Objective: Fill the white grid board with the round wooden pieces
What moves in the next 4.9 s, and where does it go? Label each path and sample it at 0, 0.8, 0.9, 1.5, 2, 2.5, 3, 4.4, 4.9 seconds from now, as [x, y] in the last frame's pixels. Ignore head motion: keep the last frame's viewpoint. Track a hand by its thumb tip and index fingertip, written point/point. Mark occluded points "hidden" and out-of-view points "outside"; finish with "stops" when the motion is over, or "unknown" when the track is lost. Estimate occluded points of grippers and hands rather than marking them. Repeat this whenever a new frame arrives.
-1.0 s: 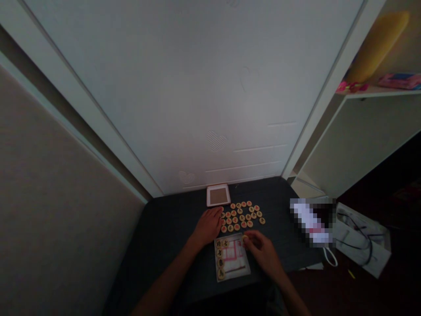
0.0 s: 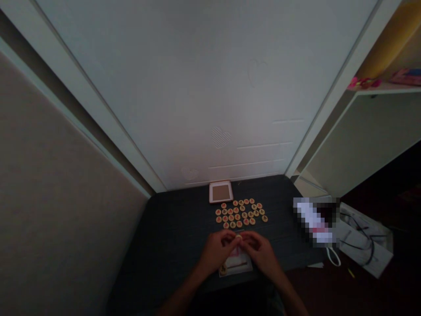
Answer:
round wooden chess piece: [239, 237] [239, 238] [239, 237] [240, 242] [240, 239] [251, 234] [241, 239] [235, 240] [234, 237]
left hand: [240, 239]/[240, 240] [240, 243]/[240, 235] [240, 243]/[240, 234] [240, 247]/[242, 237] [239, 245]/[242, 237] [221, 247]/[225, 234] [221, 255]/[225, 241] [220, 255]/[225, 245] [220, 256]/[229, 243]
right hand: [241, 243]/[238, 237] [242, 240]/[238, 234] [242, 240]/[238, 235] [244, 240]/[241, 242] [242, 243]/[239, 238] [250, 234]/[248, 229] [242, 238]/[238, 237] [239, 245]/[235, 244] [238, 242]/[234, 242]

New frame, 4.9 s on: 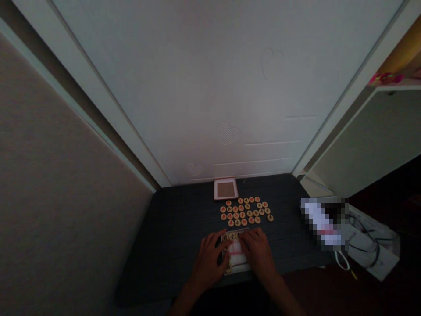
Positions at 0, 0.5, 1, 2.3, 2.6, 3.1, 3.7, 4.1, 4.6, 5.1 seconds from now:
left hand: [225, 253]/[234, 241] [222, 253]/[230, 242] [216, 253]/[228, 246] [218, 252]/[229, 243] [215, 240]/[223, 235] [225, 212]/[228, 211] [231, 203]/[232, 201] [231, 196]/[233, 195] [232, 208]/[234, 208] [240, 212]/[242, 211]
right hand: [243, 241]/[238, 240] [243, 243]/[238, 238] [245, 246]/[239, 241] [246, 247]/[241, 242] [257, 238]/[254, 232] [262, 238]/[258, 235] stops

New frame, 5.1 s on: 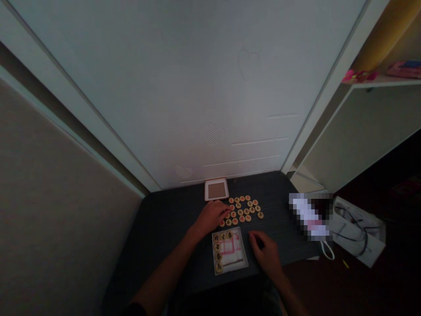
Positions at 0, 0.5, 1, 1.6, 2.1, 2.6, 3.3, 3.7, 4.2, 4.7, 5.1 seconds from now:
round wooden chess piece: [238, 205] hidden hidden hidden hidden hidden [220, 210] [210, 219] [207, 225] [229, 239] [230, 243]
left hand: [230, 212]/[232, 211] [239, 205]/[238, 207] [241, 206]/[238, 207] [243, 206]/[239, 206] [244, 208]/[242, 201] [245, 206]/[242, 204] [219, 215]/[219, 210] [210, 223]/[210, 219] [208, 228]/[207, 226] [228, 245]/[230, 238] [233, 246]/[234, 242]
right hand: [252, 237]/[248, 235] [253, 237]/[249, 235] [253, 236]/[249, 234] [253, 236]/[249, 235] [253, 236]/[249, 236] [253, 236]/[248, 235] [250, 233]/[242, 225] [251, 233]/[241, 222] [251, 233]/[241, 222] [238, 239]/[234, 235] [233, 242]/[232, 241]

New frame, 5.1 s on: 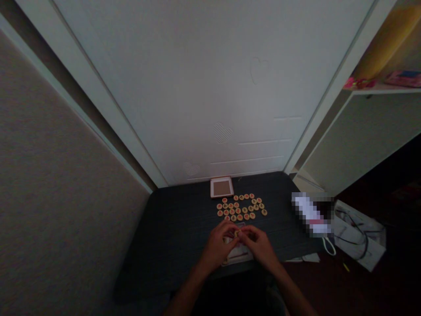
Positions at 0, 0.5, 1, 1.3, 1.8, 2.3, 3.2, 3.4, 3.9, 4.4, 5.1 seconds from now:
round wooden chess piece: [237, 234] [236, 232] [234, 226] [235, 227] [238, 230] [240, 228] [240, 229] [243, 230] [242, 232] [247, 226] [243, 231]
left hand: [240, 237]/[241, 233] [240, 235]/[237, 231] [237, 231]/[232, 227] [239, 231]/[233, 227] [238, 227]/[236, 230] [240, 233]/[239, 226] [239, 235]/[240, 227] [241, 237]/[243, 230] [242, 236]/[244, 230] [234, 233]/[235, 225] [245, 238]/[248, 232]
right hand: [240, 233]/[238, 234] [240, 231]/[237, 232] [240, 232]/[235, 226] [240, 236]/[236, 226] [240, 235]/[237, 227] [241, 232]/[238, 224] [243, 233]/[239, 225] [242, 232]/[239, 229] [246, 229]/[240, 230] [247, 228]/[245, 225] [243, 232]/[241, 232]

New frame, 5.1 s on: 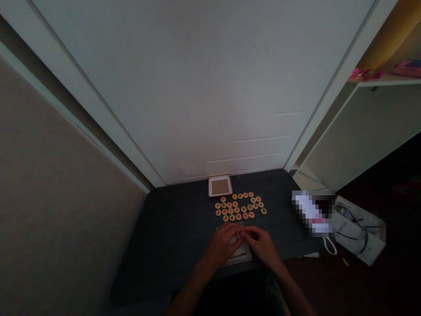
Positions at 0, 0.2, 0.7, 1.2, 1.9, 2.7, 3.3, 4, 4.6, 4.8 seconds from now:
left hand: [243, 240]/[246, 233] [243, 238]/[247, 232] [241, 237]/[245, 231] [242, 236]/[244, 234] [241, 233]/[241, 228] [238, 234]/[238, 229] [234, 235]/[235, 228] [226, 229]/[228, 225] [221, 241]/[217, 228] [222, 245]/[218, 229]
right hand: [241, 233]/[239, 233] [243, 231]/[240, 231] [248, 229]/[243, 229] [250, 230]/[247, 230] [247, 236]/[245, 233] [247, 235]/[245, 233] [243, 232]/[244, 230] stops

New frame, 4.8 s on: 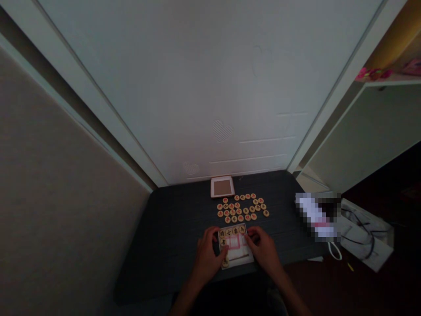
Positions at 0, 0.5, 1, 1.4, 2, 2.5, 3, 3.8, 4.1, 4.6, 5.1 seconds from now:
round wooden chess piece: [266, 212] [266, 212] [266, 212] [266, 212] [266, 214] [263, 219] [256, 224] [232, 240] stops
left hand: [223, 246]/[220, 231] [221, 246]/[221, 232] [222, 247]/[221, 232] [219, 243]/[219, 234] [218, 242]/[218, 235] [218, 243]/[219, 236] [219, 243]/[220, 235] [233, 243]/[232, 242] [230, 242]/[234, 239] [234, 248]/[236, 241] [235, 251]/[236, 241]
right hand: [246, 236]/[247, 233] [247, 236]/[247, 232] [250, 236]/[248, 230] [268, 222]/[267, 216] [265, 217]/[265, 213] [263, 223]/[263, 218] [256, 228]/[256, 221] [235, 252]/[231, 241] [233, 251]/[230, 240] [235, 245]/[233, 242] [238, 246]/[235, 242]

